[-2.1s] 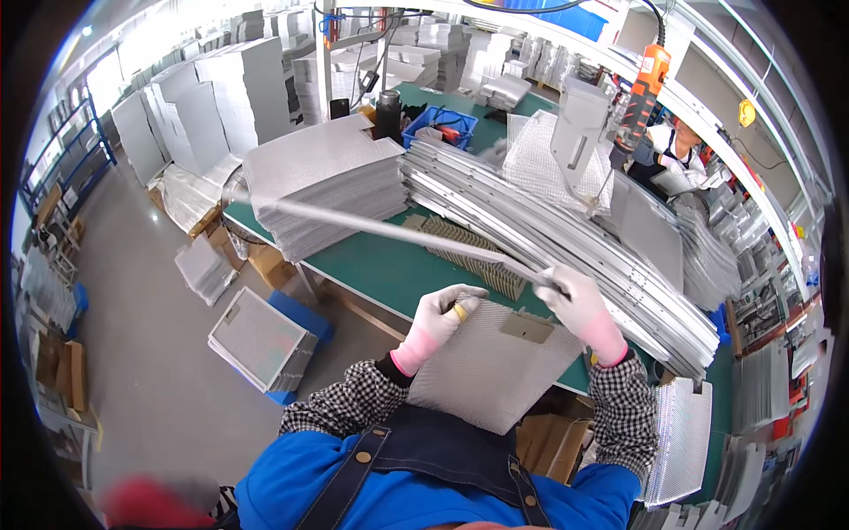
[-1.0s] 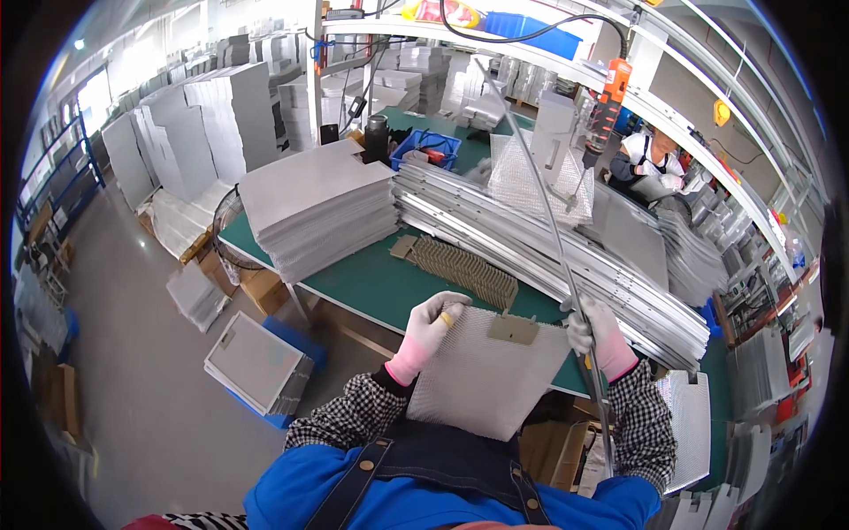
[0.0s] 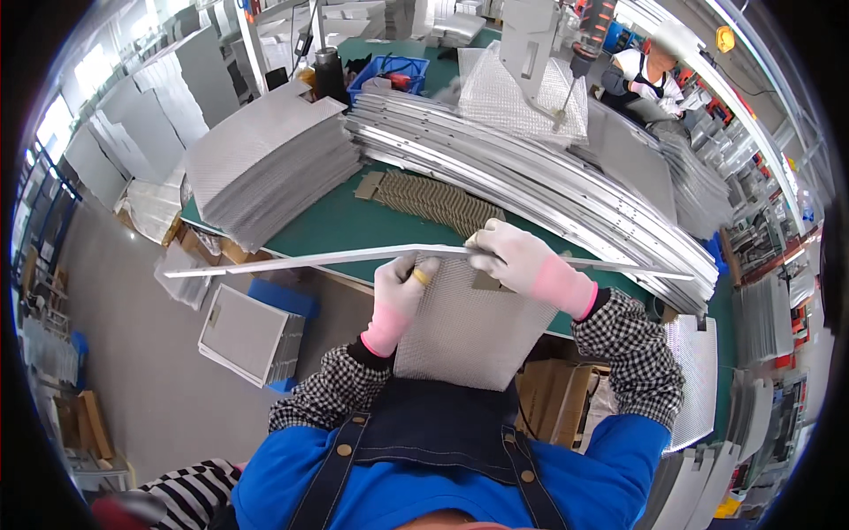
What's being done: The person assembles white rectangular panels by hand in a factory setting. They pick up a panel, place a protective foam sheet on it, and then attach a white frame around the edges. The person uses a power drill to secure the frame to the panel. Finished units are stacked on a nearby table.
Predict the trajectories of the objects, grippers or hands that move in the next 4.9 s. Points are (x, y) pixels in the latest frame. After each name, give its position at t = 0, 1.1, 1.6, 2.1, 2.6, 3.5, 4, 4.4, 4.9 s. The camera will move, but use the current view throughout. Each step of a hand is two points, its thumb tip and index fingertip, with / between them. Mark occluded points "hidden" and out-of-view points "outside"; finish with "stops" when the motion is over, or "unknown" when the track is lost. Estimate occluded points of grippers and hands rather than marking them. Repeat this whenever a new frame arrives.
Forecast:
mesh filter panel with tan tab: (470, 322) (478, 323) (474, 315) (456, 320) (436, 314) (495, 271) (493, 262) (508, 257) (533, 254)
long aluminum frame strip: (431, 249) (449, 261) (444, 249) (438, 248) (414, 238) (501, 161) (504, 145) (513, 144) (564, 139)
left hand: (435, 257)/(438, 257) (431, 272)/(427, 244) (394, 283)/(401, 259) (399, 253)/(379, 251) (374, 244)/(365, 245) (416, 261)/(418, 259) (422, 214)/(430, 212) (426, 243)/(432, 238) (439, 271)/(443, 266)
right hand: (476, 262)/(473, 250) (570, 290)/(570, 281) (551, 280)/(559, 275) (507, 273)/(508, 259) (484, 347)/(490, 332) (562, 318)/(553, 305) (556, 314)/(551, 299) (575, 311)/(567, 298) (588, 312)/(583, 298)

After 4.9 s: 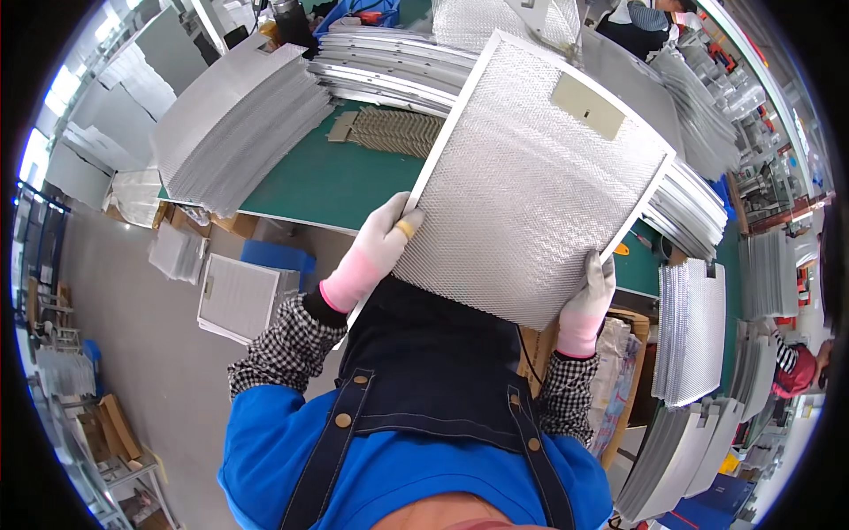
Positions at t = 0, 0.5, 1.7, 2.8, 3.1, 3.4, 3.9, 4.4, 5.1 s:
mesh filter panel with tan tab: (528, 188) (539, 198) (438, 291) (429, 293) (450, 294) (443, 303) (446, 294) (452, 292) (438, 298)
long aluminum frame strip: (557, 60) (595, 74) (315, 307) (314, 315) (352, 219) (329, 316) (323, 288) (374, 212) (343, 207)
left hand: (422, 213)/(427, 206) (419, 255)/(427, 245) (389, 214)/(394, 202) (479, 240)/(475, 225) (513, 251)/(514, 239) (507, 260)/(513, 246) (450, 233)/(458, 222) (493, 238)/(490, 229) (517, 265)/(531, 235)
right hand: (593, 254)/(587, 236) (601, 261)/(596, 248) (503, 242)/(500, 231) (524, 253)/(531, 245) (541, 265)/(544, 261) (532, 266)/(534, 264) (541, 259)/(546, 278) (539, 261)/(538, 264) (530, 269)/(530, 274)

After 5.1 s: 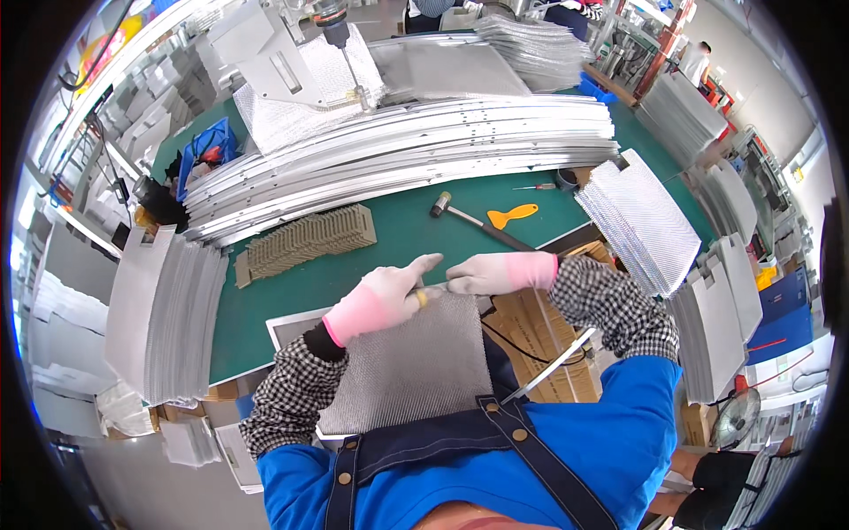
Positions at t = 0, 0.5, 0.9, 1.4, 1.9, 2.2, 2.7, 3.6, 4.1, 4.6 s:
mesh filter panel with tan tab: (395, 363) (339, 378) (365, 250) (375, 269) (366, 331) (362, 330) (408, 316) (419, 321) (429, 319) (443, 325)
long aluminum frame strip: (276, 342) (316, 465) (392, 294) (421, 364) (434, 393) (427, 392) (443, 390) (431, 385) (437, 382) (441, 383)
left hand: (436, 296)/(434, 263) (287, 322)/(286, 327) (216, 262)/(236, 271) (262, 281)/(284, 285) (310, 228)/(307, 182) (333, 272)/(321, 262) (350, 286)/(343, 272) (360, 270)/(354, 252) (361, 269)/(346, 254) (384, 313)/(378, 284)
right hand: (452, 290)/(459, 291) (427, 377)/(417, 352) (452, 197)/(453, 174) (443, 199)/(435, 185) (340, 240)/(339, 229) (346, 256)/(348, 238) (434, 253)/(434, 237) (403, 266)/(401, 254) (413, 272)/(402, 258) (451, 281)/(418, 276)

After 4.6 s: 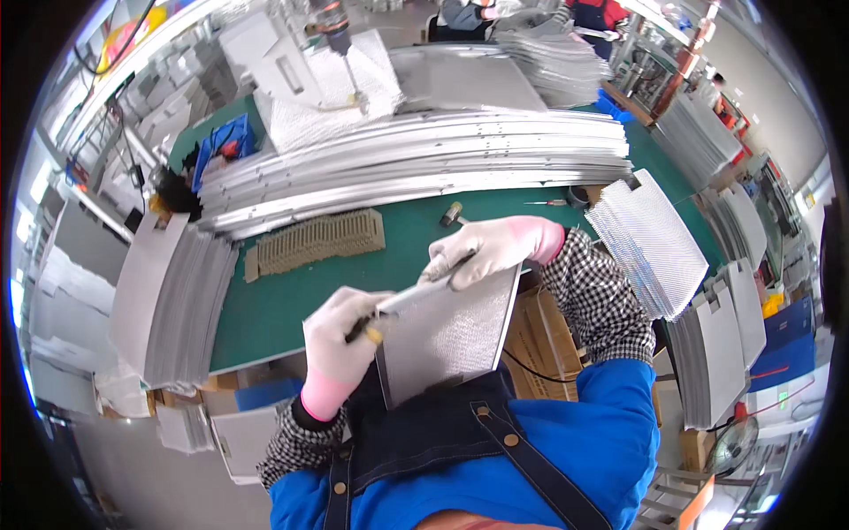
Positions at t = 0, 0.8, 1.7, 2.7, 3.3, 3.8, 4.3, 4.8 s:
mesh filter panel with tan tab: (444, 334) (404, 333) (302, 284) (276, 265) (271, 273) (279, 266) (277, 258) (283, 252)
long aluminum frame strip: (438, 391) (425, 398) (176, 326) (203, 295) (199, 296) (207, 288) (207, 278) (213, 272)
small mallet with black handle: (459, 219) (459, 219) (459, 219) (392, 165) (458, 217) (466, 232) stops
orange power screwdriver with gray screw feeder: (295, 53) (295, 53) (295, 53) (295, 53) (295, 53) (295, 44) (294, 104) (319, 116)
left hand: (387, 318)/(383, 289) (330, 290)/(334, 292) (329, 185)/(328, 166) (382, 206)/(356, 198) (382, 227)/(360, 219) (385, 216)/(368, 209) (389, 208)/(377, 185) (397, 215)/(385, 195)
right hand: (455, 291)/(423, 284) (372, 294)/(355, 274) (415, 176)/(418, 173) (410, 180)/(386, 159) (458, 214)/(452, 193) outside outside (297, 33)/(278, 38)

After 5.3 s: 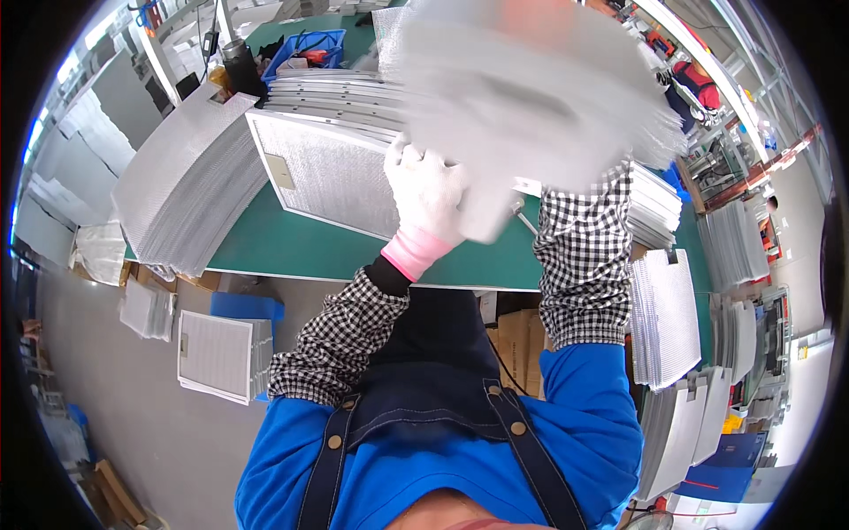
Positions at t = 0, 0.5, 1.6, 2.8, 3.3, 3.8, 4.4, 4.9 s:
mesh filter panel with tan tab: (348, 175) (339, 264) (432, 288) (412, 270) (125, 294) (180, 379) (220, 352) (222, 346)
long aluminum frame strip: (265, 166) (245, 226) (447, 239) (420, 207) hidden (127, 362) (174, 348) hidden
orange power screwdriver with gray screw feeder: (524, 86) (637, 109) (433, 117) (467, 85) (476, 18) stops
left hand: (473, 198)/(472, 173) (208, 259)/(211, 241) (419, 254)/(413, 236) (354, 278)/(350, 270) (118, 342)/(123, 327) (180, 425)/(186, 431) (208, 393)/(207, 402) (160, 173)/(146, 152)
right hand: (536, 8)/outside (652, 19)/outside outside (528, 9)/(516, 8) (591, 91)/(610, 92) (595, 119)/(613, 120) (605, 126)/(627, 130) (615, 140)/(630, 145)

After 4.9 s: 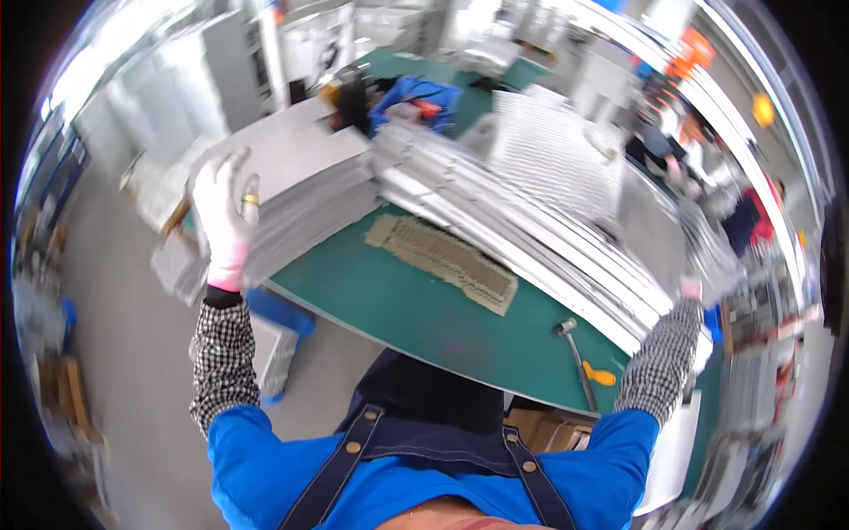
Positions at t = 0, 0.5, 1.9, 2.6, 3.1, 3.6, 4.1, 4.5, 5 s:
notched silver mesh sheet: (279, 152) (254, 151) (297, 195) (478, 356) stops
translucent wire mesh sheet: (653, 232) (718, 304) (709, 377) (487, 379) (491, 377) (482, 368) stops
shiny white mesh sheet: (554, 156) (554, 156) (554, 156) (554, 156) (554, 156) (554, 156) (551, 158) (594, 186) (598, 169)
left hand: (249, 183)/(240, 156) (348, 153)/(344, 126) (108, 119)/(155, 87) (433, 243)/(476, 252) (437, 253)/(485, 260) (449, 265)/(482, 263) (428, 254)/(463, 262) (431, 257)/(472, 268) (431, 254)/(470, 269)
right hand: (672, 276)/(684, 283) (714, 296)/(715, 289) (677, 418)/(688, 388) (527, 405)/(521, 385) (525, 400)/(523, 383) (514, 401)/(521, 384) (589, 167)/(606, 155) (608, 153)/(618, 142) (634, 168)/(638, 162)

